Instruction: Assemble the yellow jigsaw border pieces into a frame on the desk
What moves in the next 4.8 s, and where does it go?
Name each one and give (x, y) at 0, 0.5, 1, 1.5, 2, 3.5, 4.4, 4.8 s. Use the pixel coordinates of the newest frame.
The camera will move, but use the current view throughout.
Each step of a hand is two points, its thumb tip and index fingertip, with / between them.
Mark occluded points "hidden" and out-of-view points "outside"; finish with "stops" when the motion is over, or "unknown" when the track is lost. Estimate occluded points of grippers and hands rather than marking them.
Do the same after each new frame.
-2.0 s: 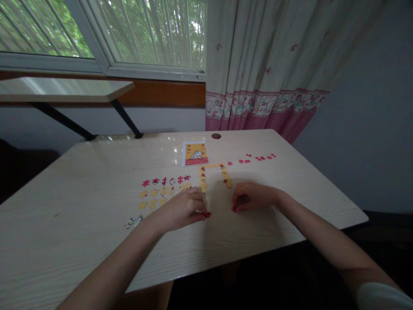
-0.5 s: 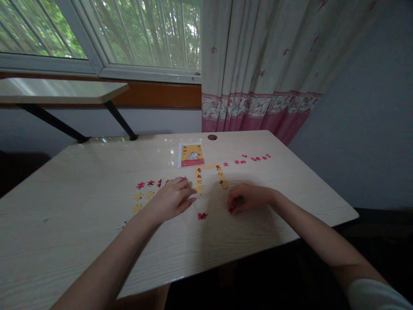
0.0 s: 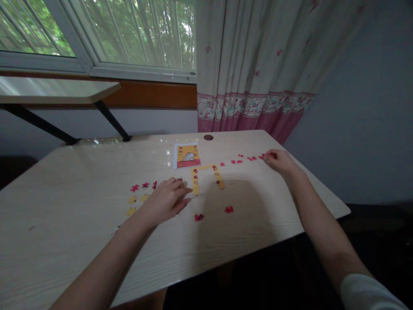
red puzzle piece: (261, 158) (262, 157) (263, 158) (263, 158) (263, 159) (234, 186) (226, 192) (227, 193)
right hand: (265, 156)/(265, 158) (263, 159)/(259, 157) (263, 159)/(261, 158) (264, 161)/(262, 159) (261, 160)/(264, 160) (235, 187)/(234, 186) (228, 195)/(229, 192) (228, 196)/(228, 192)

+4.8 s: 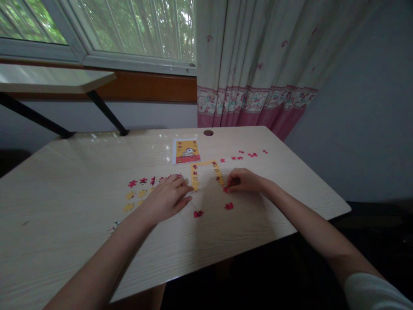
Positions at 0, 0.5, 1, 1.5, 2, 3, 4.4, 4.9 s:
red puzzle piece: (226, 189) (227, 193) (228, 193) (238, 178) (250, 168) hidden hidden hidden
red puzzle piece: (240, 158) (240, 158) (240, 158) (240, 158) (240, 158) (241, 159) (242, 163) (243, 166)
right hand: (228, 193)/(228, 189) (231, 190)/(227, 187) (230, 196)/(228, 193) (240, 180)/(238, 178) (253, 170)/(250, 170) (244, 163)/(238, 162) (244, 164)/(239, 164) (244, 165)/(243, 165)

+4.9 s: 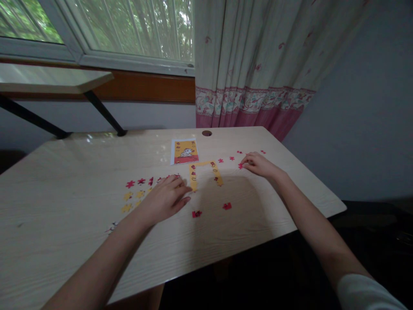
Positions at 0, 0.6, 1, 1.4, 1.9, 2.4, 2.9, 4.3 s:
left hand: (189, 198)/(192, 192) (189, 198)/(192, 192) (189, 198)/(192, 192) (189, 198)/(192, 192) (189, 197)/(192, 191) (189, 196)/(192, 190) (188, 196)/(192, 191) (188, 223)/(195, 214)
right hand: (242, 165)/(241, 165) (242, 165)/(241, 166) (243, 166)/(243, 167) (241, 167)/(241, 166) (241, 166)/(241, 166) (244, 161)/(240, 161) (242, 163)/(240, 164) (227, 207)/(227, 205)

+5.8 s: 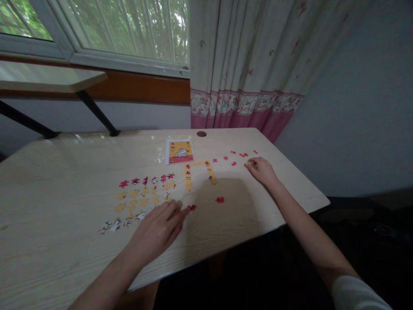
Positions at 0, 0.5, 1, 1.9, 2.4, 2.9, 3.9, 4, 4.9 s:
red puzzle piece: (247, 164) (246, 166) (222, 172) (189, 200) stops
right hand: (246, 164)/(248, 163) (245, 167)/(245, 166) (221, 175)/(220, 173) (189, 200)/(186, 197) (192, 200)/(186, 200) (204, 182)/(203, 183) (223, 183)/(222, 184) stops

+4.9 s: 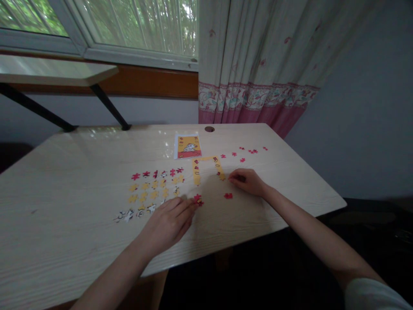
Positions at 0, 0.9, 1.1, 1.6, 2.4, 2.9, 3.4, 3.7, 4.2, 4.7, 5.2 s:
right hand: (231, 180)/(229, 181) (228, 200)/(229, 195) (229, 200)/(229, 195) (229, 200)/(228, 196) (246, 163)/(243, 163) (246, 168)/(246, 167) (245, 166)/(246, 166) (244, 160)/(243, 162) (239, 157)/(235, 158) (240, 158)/(237, 158) (241, 153)/(245, 157)

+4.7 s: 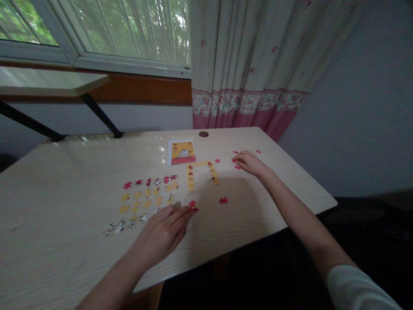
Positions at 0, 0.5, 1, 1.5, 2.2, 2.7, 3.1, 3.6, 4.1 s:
red puzzle piece: (217, 160) (217, 160) (217, 160) (217, 160) (217, 160) (218, 161) (220, 165) (220, 166) (199, 208)
left hand: (185, 223)/(195, 213) (185, 224)/(194, 212) (184, 223)/(194, 212) (184, 222)/(194, 212) (182, 192)/(183, 191) (182, 202)/(185, 199) (183, 205)/(188, 202) (186, 207)/(190, 204) (190, 210)/(192, 207)
right hand: (235, 162)/(232, 161) (236, 157)/(239, 160) (254, 154)/(252, 154) (252, 156)/(248, 154) (252, 154)/(250, 154) (219, 161)/(218, 160) (221, 167)/(222, 166) (222, 168)/(222, 166) (203, 207)/(199, 205)

